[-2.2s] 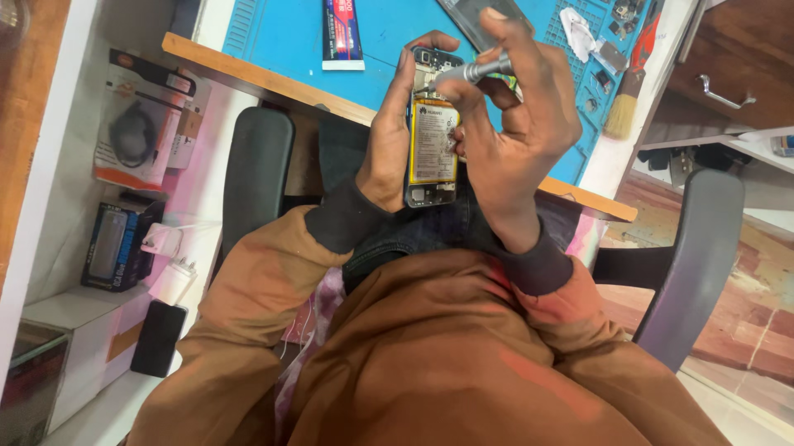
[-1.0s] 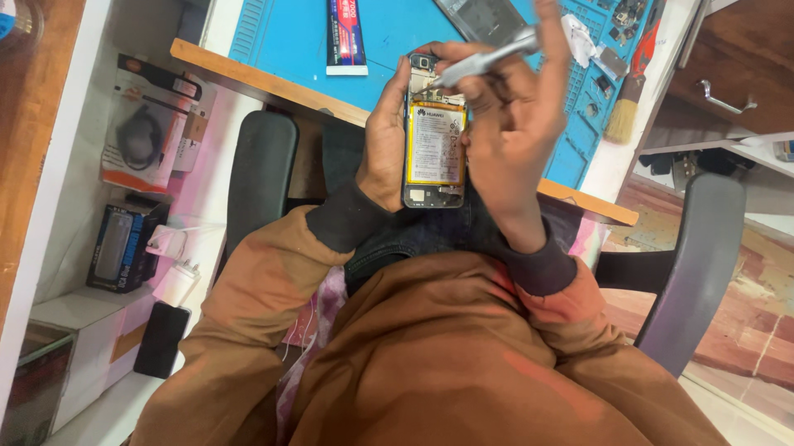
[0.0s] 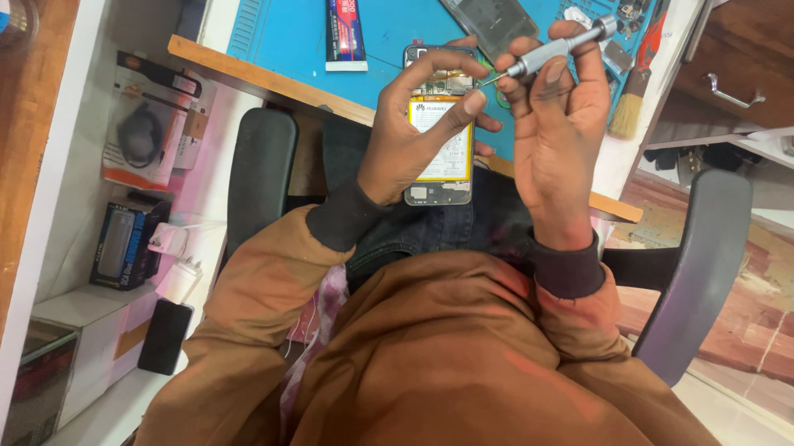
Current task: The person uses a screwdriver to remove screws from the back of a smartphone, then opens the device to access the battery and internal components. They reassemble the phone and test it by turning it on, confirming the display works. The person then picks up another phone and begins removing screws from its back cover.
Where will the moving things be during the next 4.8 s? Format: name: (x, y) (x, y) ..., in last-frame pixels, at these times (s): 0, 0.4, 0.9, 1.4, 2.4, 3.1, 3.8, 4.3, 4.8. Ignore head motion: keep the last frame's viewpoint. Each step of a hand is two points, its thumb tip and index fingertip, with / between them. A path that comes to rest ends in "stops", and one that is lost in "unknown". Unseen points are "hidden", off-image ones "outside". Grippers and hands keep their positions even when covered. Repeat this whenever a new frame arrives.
opened smartphone with yellow-edged battery: (439, 125) (430, 114) (426, 111) (423, 107) (424, 99) (428, 85) (439, 105) (443, 119) (450, 153)
silver precision screwdriver: (553, 51) (550, 55) (563, 55) (562, 65) (522, 99) (530, 113) (562, 79) (550, 78) (527, 89)
left hand: (480, 98)/(486, 76) (481, 107)/(480, 93) (469, 90)/(484, 83) (472, 88)/(482, 76) (473, 81)/(475, 75) (474, 57)/(468, 64) (489, 90)/(490, 90) (494, 103)/(493, 43) (454, 64)/(492, 105)
right hand: (554, 66)/(558, 40) (549, 71)/(557, 36) (559, 73)/(568, 41) (545, 75)/(544, 54) (484, 77)/(497, 67) (498, 82)/(509, 63) (507, 75)/(509, 72) (513, 69)/(518, 74) (490, 82)/(491, 77)

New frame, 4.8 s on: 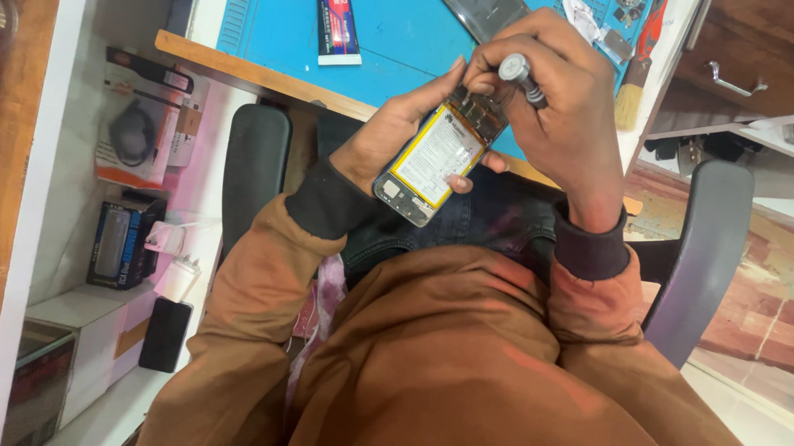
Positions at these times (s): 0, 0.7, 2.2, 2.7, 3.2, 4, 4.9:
silver precision screwdriver: (525, 81) (507, 80) (510, 107) (551, 83) (552, 76) (521, 108) (521, 93)
left hand: (450, 55)/(490, 97) (444, 57)/(474, 103) (422, 51)/(479, 105) (429, 44)/(496, 99) (435, 49)/(515, 72) (427, 50)/(500, 76) (429, 47)/(503, 85)
right hand: (487, 74)/(488, 68) (484, 77)/(472, 78) (489, 91)/(465, 93) (488, 76)/(487, 64) (470, 97)/(480, 62) (487, 99)/(468, 88) (475, 99)/(477, 85)

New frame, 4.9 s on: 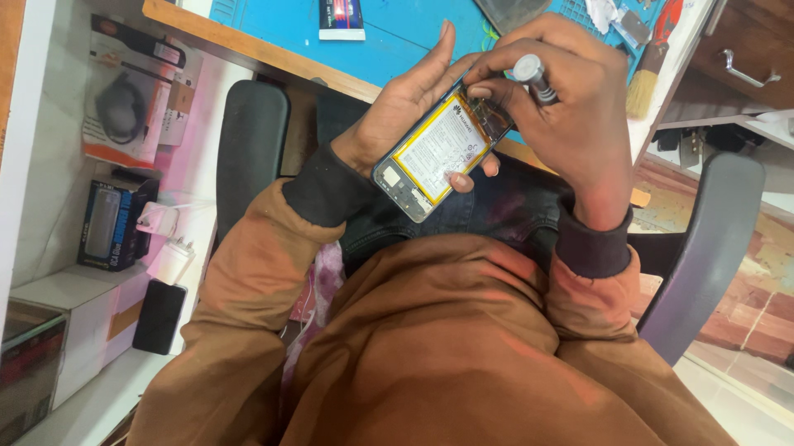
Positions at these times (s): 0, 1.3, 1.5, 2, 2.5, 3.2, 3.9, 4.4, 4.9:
opened smartphone with yellow-edged battery: (447, 140) (445, 139) (444, 137) (447, 135) (454, 130) (421, 88) (392, 58) (402, 72) (442, 118)
silver precision screwdriver: (536, 78) (516, 97) (520, 93) (508, 98) (600, 53) (600, 20) (531, 27) (543, 27) (524, 33)
left hand: (439, 26)/(515, 70) (435, 28)/(508, 70) (435, 27)/(511, 65) (437, 30)/(512, 61) (455, 56)/(526, 45) (402, 23)/(468, 20) outside (360, 3)/(442, 11) (415, 23)/(495, 37)
right hand: (486, 83)/(490, 68) (513, 89)/(479, 79) (507, 85)/(479, 69) (505, 87)/(472, 81) (540, 46)/(531, 29) (612, 15)/outside (518, 32)/outside (542, 30)/outside (520, 34)/outside

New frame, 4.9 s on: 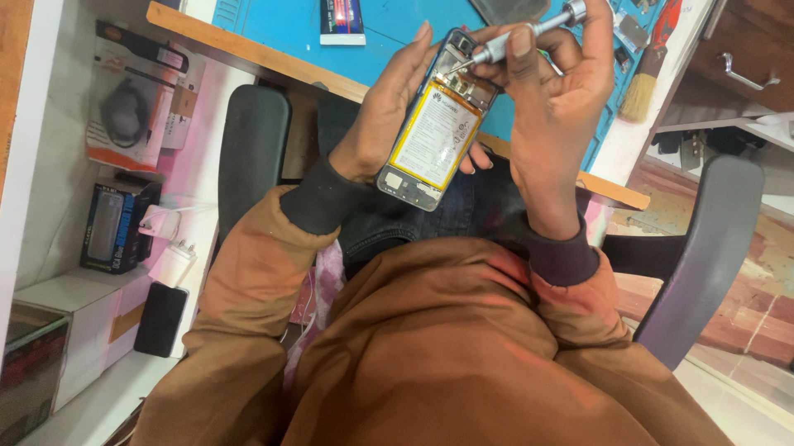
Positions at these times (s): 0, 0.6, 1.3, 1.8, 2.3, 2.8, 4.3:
silver precision screwdriver: (521, 37) (517, 35) (517, 40) (523, 40) (525, 41) (519, 39) (514, 60)
left hand: (413, 28)/(493, 41) (412, 34)/(489, 57) (418, 38)/(491, 58) (421, 40)/(494, 61) (422, 39)/(493, 78) (427, 48)/(492, 86) (427, 53)/(488, 90)
right hand: (517, 38)/outside (507, 40)/outside (504, 46)/outside (503, 52)/outside (506, 54)/outside (506, 49)/outside (510, 60)/(578, 7)

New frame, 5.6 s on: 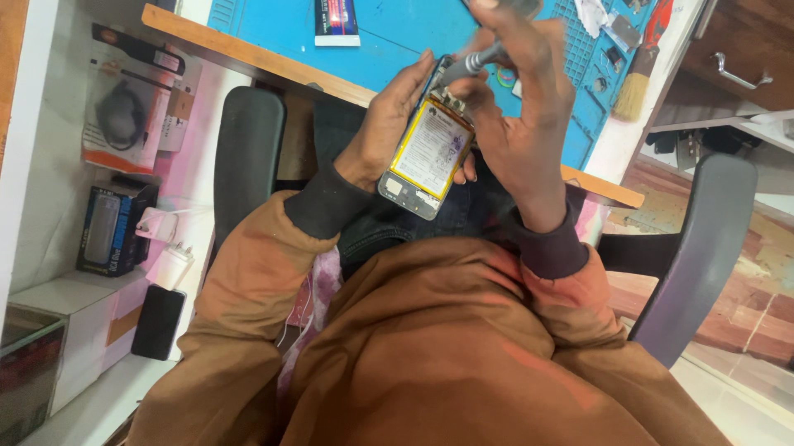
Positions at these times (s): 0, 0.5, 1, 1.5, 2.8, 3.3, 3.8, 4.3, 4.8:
opened smartphone with yellow-edged battery: (433, 138) (436, 136) (435, 136) (434, 137) (449, 127) (449, 126) (440, 136) (438, 138) (432, 142)
silver precision screwdriver: (475, 61) (478, 57) (472, 60) (471, 63) (589, 43) (587, 42) (519, 70) (480, 78) (471, 76)
left hand: (422, 54)/(483, 80) (419, 54)/(481, 77) (419, 55)/(482, 55) (417, 55)/(482, 89) (446, 74)/(494, 63) (449, 78)/(493, 78) (426, 48)/(493, 72) (430, 58)/(490, 88) (427, 62)/(483, 69)
right hand: (469, 73)/(491, 12) (475, 70)/(483, 7) (484, 68)/(480, 19) (481, 73)/(481, 22) (589, 49)/(644, 9) (573, 49)/(652, 5) (485, 74)/(587, 17) (478, 79)/(504, 36) (467, 82)/(486, 33)

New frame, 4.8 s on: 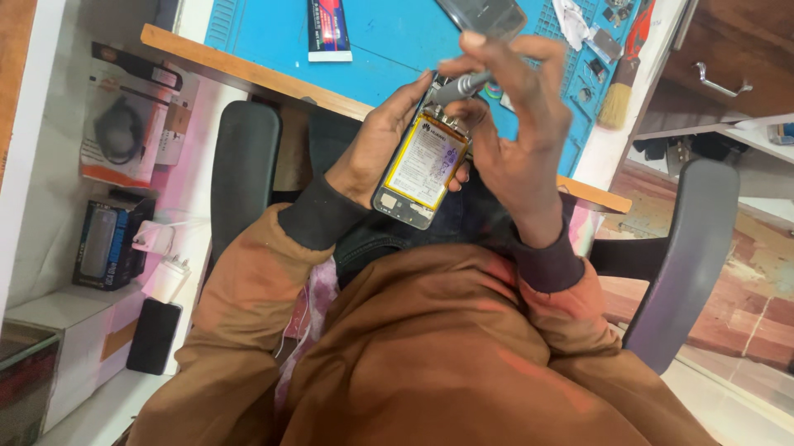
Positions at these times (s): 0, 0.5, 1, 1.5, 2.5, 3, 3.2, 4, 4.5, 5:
opened smartphone with yellow-edged battery: (426, 150) (406, 108) (408, 110) (411, 111) (414, 114) (415, 115) (415, 116) (415, 116) (411, 113) (405, 107)
silver precision screwdriver: (462, 87) (564, 53) (542, 54) (544, 56) (500, 67) (499, 67) (500, 68) (501, 68) (482, 71) (476, 66)
left hand: (420, 72)/(475, 78) (380, 37)/(429, 22) (384, 42)/(430, 27) (388, 44)/(436, 30) (403, 50)/(444, 33) (407, 53)/(445, 33) (408, 56)/(444, 36) (408, 57)/(444, 36) (396, 44)/(444, 32) (371, 29)/(435, 9)
right hand: (458, 92)/(474, 46) (549, 51)/(618, 8) (534, 58)/(592, 11) (536, 56)/(601, 4) (486, 73)/(552, 25) (481, 75)/(555, 26) (483, 76)/(556, 25) (484, 74)/(559, 27) (473, 83)/(522, 25) (484, 70)/(511, 27)

